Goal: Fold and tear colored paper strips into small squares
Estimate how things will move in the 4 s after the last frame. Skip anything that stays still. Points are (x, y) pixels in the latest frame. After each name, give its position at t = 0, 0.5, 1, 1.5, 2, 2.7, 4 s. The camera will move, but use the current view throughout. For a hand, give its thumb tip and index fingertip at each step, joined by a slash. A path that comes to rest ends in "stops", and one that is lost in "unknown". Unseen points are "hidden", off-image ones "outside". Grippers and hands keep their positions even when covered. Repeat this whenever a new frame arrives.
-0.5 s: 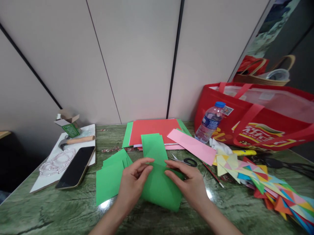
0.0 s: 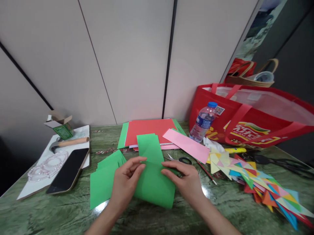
green paper strip: (156, 185) (155, 185) (155, 194) (153, 197) (154, 171) (154, 171) (151, 174)
left hand: (146, 166)/(146, 161) (145, 167)/(146, 162) (149, 171)/(151, 168) (149, 172)/(150, 164) (151, 169)/(151, 165) (145, 164)/(148, 166) (134, 158)/(133, 171)
right hand: (163, 170)/(161, 166) (164, 170)/(161, 167) (161, 177)/(160, 175) (159, 182)/(155, 183) (167, 166)/(165, 163) (168, 166)/(166, 162) (165, 167)/(163, 163)

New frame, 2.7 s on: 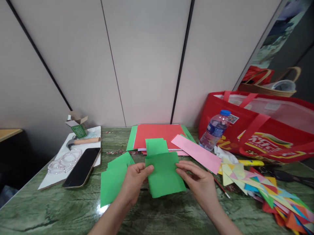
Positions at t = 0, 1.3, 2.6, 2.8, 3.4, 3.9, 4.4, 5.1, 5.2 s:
green paper strip: (165, 174) (162, 178) (168, 168) (168, 168) (170, 165) (166, 174) (164, 199) (120, 180) (116, 182)
left hand: (156, 166)/(158, 168) (147, 159)/(144, 172) (163, 173)/(167, 177) (163, 173)/(167, 177) (164, 175)/(158, 180) (158, 171)/(147, 183) (161, 189)/(155, 203) (118, 165)/(113, 173) (116, 166)/(107, 176)
right hand: (178, 170)/(176, 167) (176, 172)/(174, 167) (180, 167)/(179, 161) (180, 166)/(178, 161) (183, 165)/(182, 160) (181, 167)/(183, 158) (171, 182)/(167, 185) (166, 189)/(161, 169) (167, 194)/(159, 172)

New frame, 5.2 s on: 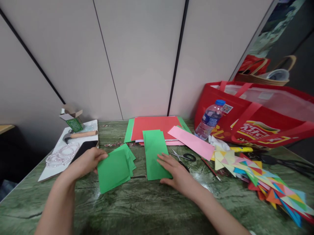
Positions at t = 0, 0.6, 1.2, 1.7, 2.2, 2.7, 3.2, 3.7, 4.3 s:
green paper strip: (156, 155) (155, 153) (152, 166) (165, 174) (164, 171) (165, 170) (166, 171) (169, 169) (168, 168)
left hand: (113, 157)/(105, 166) (129, 143)/(129, 143) (144, 146)/(152, 147) (154, 157)/(156, 168) (157, 158)/(157, 162) (158, 159)/(158, 154) (158, 160)/(158, 152) (155, 158)/(155, 155) (153, 157)/(154, 154)
right hand: (163, 180)/(155, 161) (164, 172)/(159, 176) (159, 184)/(153, 188) (169, 161)/(167, 161) (168, 162)/(165, 159) (169, 163)/(165, 160) (169, 163)/(165, 161) (169, 164)/(168, 158) (170, 161)/(169, 158)

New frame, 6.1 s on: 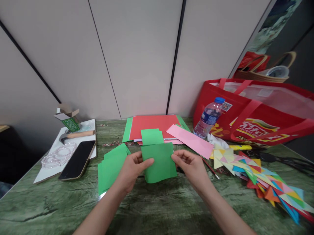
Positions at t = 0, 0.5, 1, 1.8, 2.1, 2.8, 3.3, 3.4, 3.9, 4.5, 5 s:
green paper strip: (159, 163) (159, 163) (160, 162) (160, 165) (160, 165) (162, 157) (163, 156) (163, 156) (161, 155) (158, 154) (156, 155)
left hand: (156, 160)/(156, 154) (154, 158)/(154, 153) (150, 154)/(147, 161) (145, 153)/(144, 159) (143, 149)/(144, 155) (154, 156)/(147, 171) (159, 163)/(160, 164) (160, 163)/(160, 162) (158, 162)/(158, 163) (153, 161)/(156, 162) (149, 154)/(154, 156)
right hand: (172, 156)/(172, 158) (172, 155)/(173, 157) (173, 155)/(174, 156) (172, 156)/(173, 157) (172, 156)/(172, 158) (176, 152)/(177, 152) (176, 152)/(176, 152) (176, 152)/(176, 152) (175, 153)/(177, 153) (170, 160)/(169, 151) (169, 162)/(168, 153)

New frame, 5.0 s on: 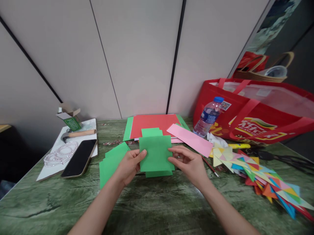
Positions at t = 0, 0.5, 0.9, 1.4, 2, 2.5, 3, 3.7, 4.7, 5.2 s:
green paper strip: (156, 153) (158, 151) (160, 185) (162, 187) (167, 186) (147, 182) (125, 179) (97, 175) stops
green paper strip: (151, 132) (151, 132) (151, 132) (151, 132) (151, 132) (151, 132) (151, 132) (154, 151) (146, 160) (158, 166)
left hand: (150, 152)/(154, 154) (152, 151)/(152, 161) (161, 175)/(150, 185) (158, 176)/(146, 186) (151, 169)/(144, 174) (131, 160)/(127, 165) unknown
right hand: (169, 159)/(168, 151) (171, 156)/(172, 151) (163, 170)/(159, 170) (172, 160)/(168, 162) (166, 161)/(168, 162) (162, 163)/(163, 164) (163, 179)/(155, 162) (163, 175)/(157, 172) (161, 174)/(159, 176) (169, 158)/(166, 153)

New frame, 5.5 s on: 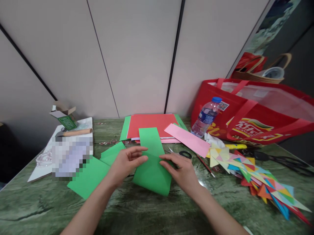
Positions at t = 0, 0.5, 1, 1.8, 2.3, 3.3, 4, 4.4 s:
green paper strip: (153, 174) (154, 172) (155, 172) (156, 172) (156, 173) (153, 183) (156, 163) (155, 161)
left hand: (148, 157)/(148, 150) (150, 157)/(151, 153) (150, 156)/(150, 152) (150, 156)/(149, 154) (150, 156)/(149, 154) (151, 162)/(153, 163) (149, 155)/(144, 140) (154, 158)/(154, 154)
right hand: (162, 162)/(159, 158) (164, 161)/(160, 158) (164, 160)/(161, 157) (165, 160)/(163, 156) (165, 159)/(165, 158) (159, 169)/(158, 165) (168, 156)/(169, 160) (169, 154)/(170, 157)

